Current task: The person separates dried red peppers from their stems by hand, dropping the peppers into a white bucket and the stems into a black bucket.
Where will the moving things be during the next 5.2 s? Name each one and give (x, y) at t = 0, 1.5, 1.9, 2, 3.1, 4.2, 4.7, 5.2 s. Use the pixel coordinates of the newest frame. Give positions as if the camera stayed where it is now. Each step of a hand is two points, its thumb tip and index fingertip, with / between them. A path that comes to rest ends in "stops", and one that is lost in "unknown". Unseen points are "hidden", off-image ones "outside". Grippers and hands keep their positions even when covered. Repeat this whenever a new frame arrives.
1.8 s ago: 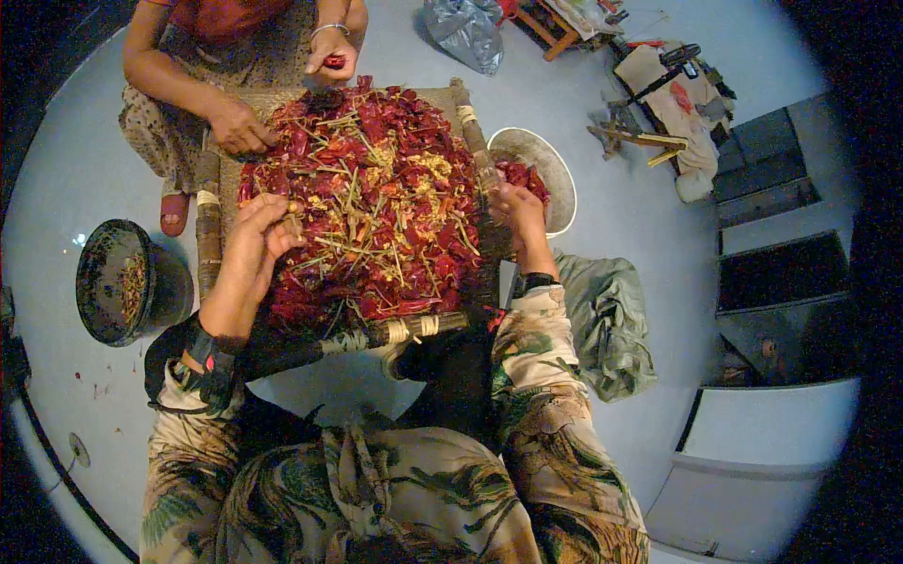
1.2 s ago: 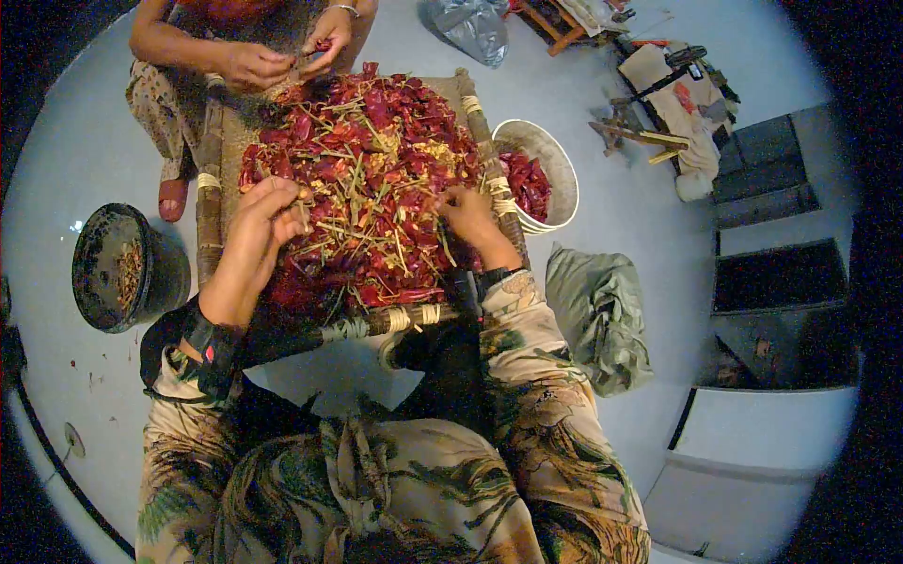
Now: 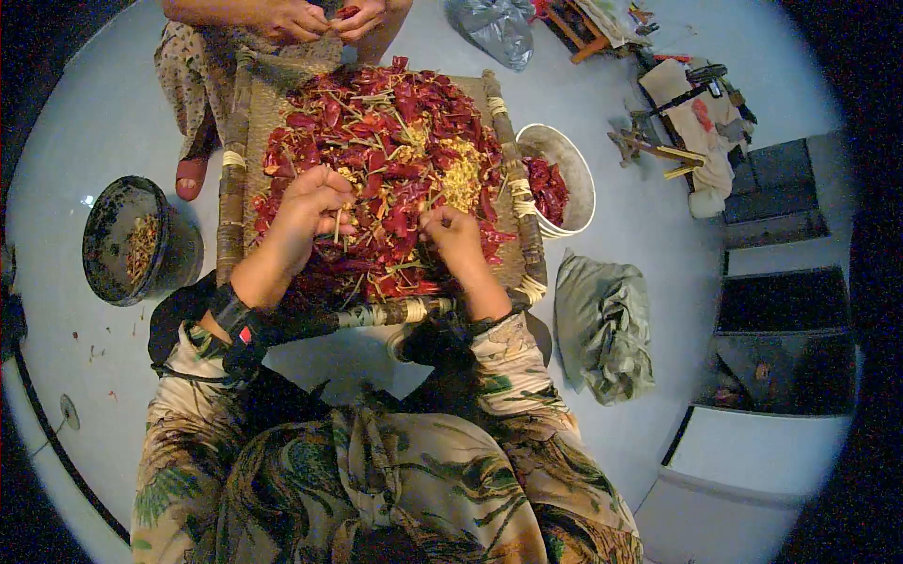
bunch of pepper stems: (340, 217) (373, 221) (369, 217) (355, 207) (346, 243) (353, 222) (364, 229) (326, 176)
dried red pepper: (426, 221) (409, 217) (399, 222) (409, 219) (382, 229) (385, 230) (386, 230) (430, 195)
left hand: (342, 192)/(346, 189) (399, 234)/(387, 213) (384, 218)/(378, 212) (376, 207)/(369, 207) (372, 208)/(370, 216) (375, 222)/(367, 227) (367, 214)/(365, 221) (312, 159)/(320, 155)
right hand: (421, 216)/(423, 221) (419, 204)/(418, 222) (403, 213)/(403, 234) (404, 218)/(408, 235) (386, 238)/(384, 230) (386, 239)/(385, 230) (391, 238)/(389, 229) (405, 200)/(419, 179)

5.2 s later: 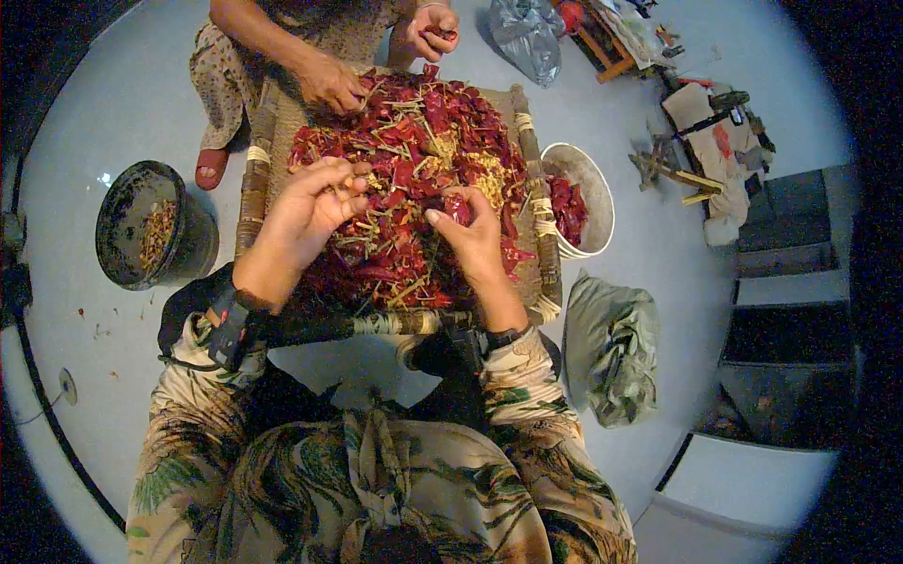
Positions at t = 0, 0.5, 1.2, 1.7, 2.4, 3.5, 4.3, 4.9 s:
bunch of pepper stems: (356, 183) (358, 206) (361, 197) (365, 205) (331, 177) (351, 179) (355, 209) (371, 230)
dried red pepper: (457, 210) (428, 196) (449, 208) (426, 223) (457, 219) (567, 188) hidden hidden
small dried red pepper: hidden (411, 194) (410, 198) (407, 211) (436, 217) (562, 190) hidden hidden
dried orange-red pepper: hidden hidden hidden hidden hidden hidden (433, 222) (447, 204)
left hand: (343, 164)/(351, 161) (369, 185)/(369, 181) (391, 198)/(384, 200) (392, 204)/(384, 209) (339, 156)/(337, 165) (341, 167)/(342, 163) (366, 186)/(361, 184) (388, 209)/(382, 205)
right hand: (431, 213)/(447, 193) (418, 202)/(431, 184) (415, 208)/(424, 186) (401, 227)/(407, 221) (433, 223)/(433, 220) (587, 197)/(579, 187) (430, 231)/(437, 221) (454, 205)/(449, 214)

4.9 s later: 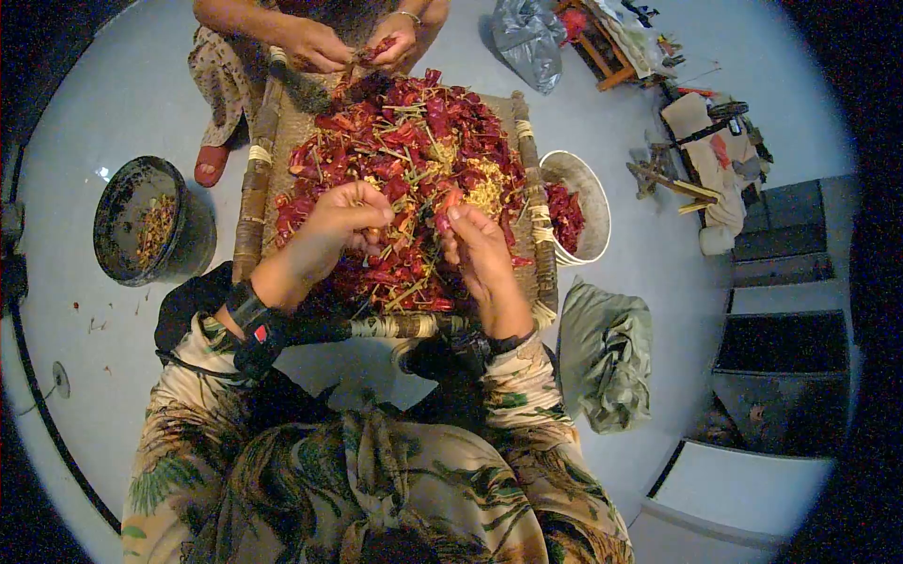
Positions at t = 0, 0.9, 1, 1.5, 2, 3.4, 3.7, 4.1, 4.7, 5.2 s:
bunch of pepper stems: (372, 233) (377, 217) (378, 219) (377, 220) (385, 240) (382, 235) (385, 247) (385, 234) (139, 159) (132, 209)
dried orange-red pepper: (447, 209) (424, 230) (415, 229) (418, 227) (421, 231) (416, 245) (411, 254) (411, 240) (447, 225) (458, 210)
left hand: (390, 213)/(384, 209) (397, 218)/(390, 222) (400, 222)/(393, 226) (401, 223)/(396, 225) (409, 233)/(403, 227) (407, 249)/(403, 245) (403, 261)/(395, 255) (397, 235)/(391, 236) (157, 153)/(157, 149) (129, 185)/(134, 189)
right hand: (454, 210)/(449, 220) (414, 237)/(437, 189) (404, 246)/(418, 205) (414, 237)/(419, 235) (419, 240)/(408, 254) (419, 251)/(412, 263) (414, 260)/(417, 265) (414, 248)/(419, 248) (442, 223)/(428, 227) (450, 213)/(439, 207)

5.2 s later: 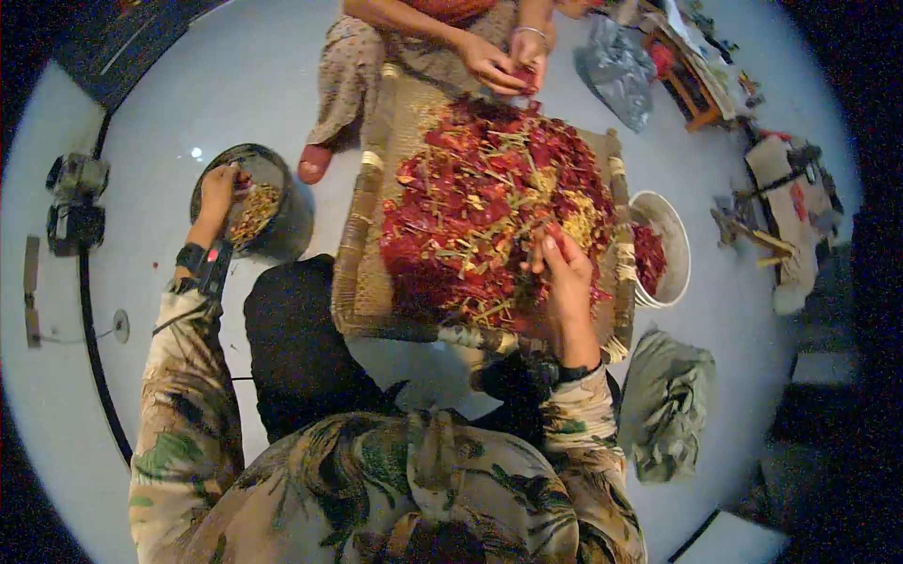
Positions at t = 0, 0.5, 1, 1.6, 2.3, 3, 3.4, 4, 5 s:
dried orange-red pepper: (555, 237) (566, 225) (554, 227) (529, 255) (531, 259) (530, 276) (555, 238) (556, 232) hidden
dried dark red pepper: hidden (506, 205) (516, 230) (511, 243) (518, 245) (508, 263) (551, 249) (550, 236) hidden
small bunch of pepper stems: hidden hidden hidden hidden hidden (497, 246) (463, 180) (452, 193) (463, 208)
left hand: (240, 166)/(243, 171) (510, 217)/(507, 188) (499, 232)/(506, 208) (501, 253)/(513, 236) (509, 242)/(504, 236) (495, 237)/(494, 242) (449, 173)/(454, 174) (445, 180)/(455, 173) (462, 192)/(466, 192)
right hand: (547, 238)/(538, 232) (563, 230)/(551, 225) (548, 233)/(537, 228) (509, 258)/(509, 251) (509, 253)/(510, 256) (505, 274)/(509, 262) (556, 237)/(546, 232) (552, 238)/(550, 228) (511, 243)/(520, 229)

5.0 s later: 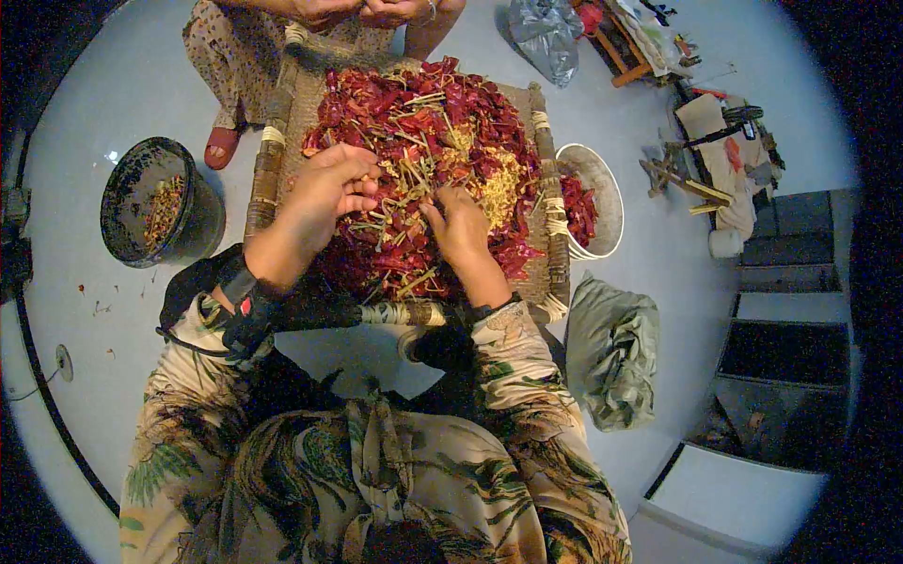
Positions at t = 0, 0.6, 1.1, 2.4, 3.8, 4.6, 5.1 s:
small bunch of pepper stems: (370, 176) (379, 188) (380, 187) (401, 195) (402, 204) (399, 182) (379, 190)
dried red pepper with pale patch: (440, 200) (453, 184) (446, 207) (423, 213) (432, 223) (573, 189) hidden
left hand: (368, 159)/(373, 158) (382, 170)/(387, 173) (380, 171)/(388, 171) (415, 188)/(407, 199) (414, 204)/(410, 206) (399, 176)/(396, 181) (383, 175)/(393, 164)
right hand: (428, 208)/(438, 192) (474, 182)/(468, 186) (454, 195)/(448, 182) (433, 198)/(423, 207) (434, 201)/(432, 202) (581, 182)/(575, 171) (523, 186)/(514, 182)

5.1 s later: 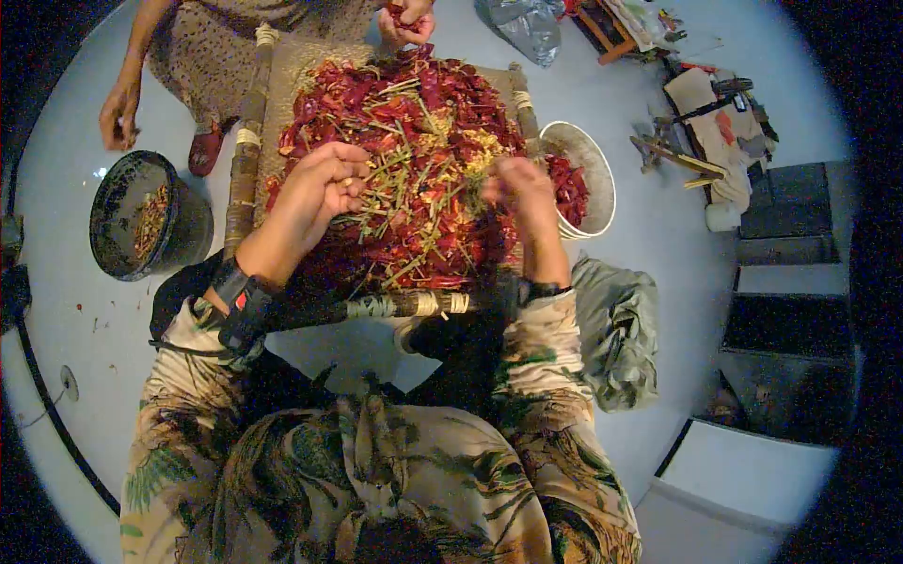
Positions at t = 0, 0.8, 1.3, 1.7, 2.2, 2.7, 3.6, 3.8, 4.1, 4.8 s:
small bunch of pepper stems: (350, 182) (375, 203) (374, 202) (373, 201) (379, 204) (386, 217) (372, 208) (375, 210) (380, 215) (390, 221)
dried red pepper: hidden (420, 205) (413, 206) (409, 205) (408, 220) (411, 221) (403, 204) (403, 207) (407, 210) (415, 217)
left hand: (352, 166)/(362, 154) (405, 216)/(396, 196) (396, 205)/(387, 203) (391, 204)/(384, 203) (397, 206)/(390, 205) (395, 207)/(394, 210) (389, 196)/(384, 204) (389, 197)/(390, 205) (388, 200)/(390, 206) (395, 209)/(390, 218)
right hand: (503, 167)/(493, 164) (432, 195)/(428, 200) (405, 211)/(408, 188) (408, 209)/(409, 195) (413, 205)/(408, 202) (421, 205)/(411, 202) (401, 209)/(405, 192) (405, 211)/(404, 203) (409, 204)/(407, 204) (429, 209)/(417, 211)

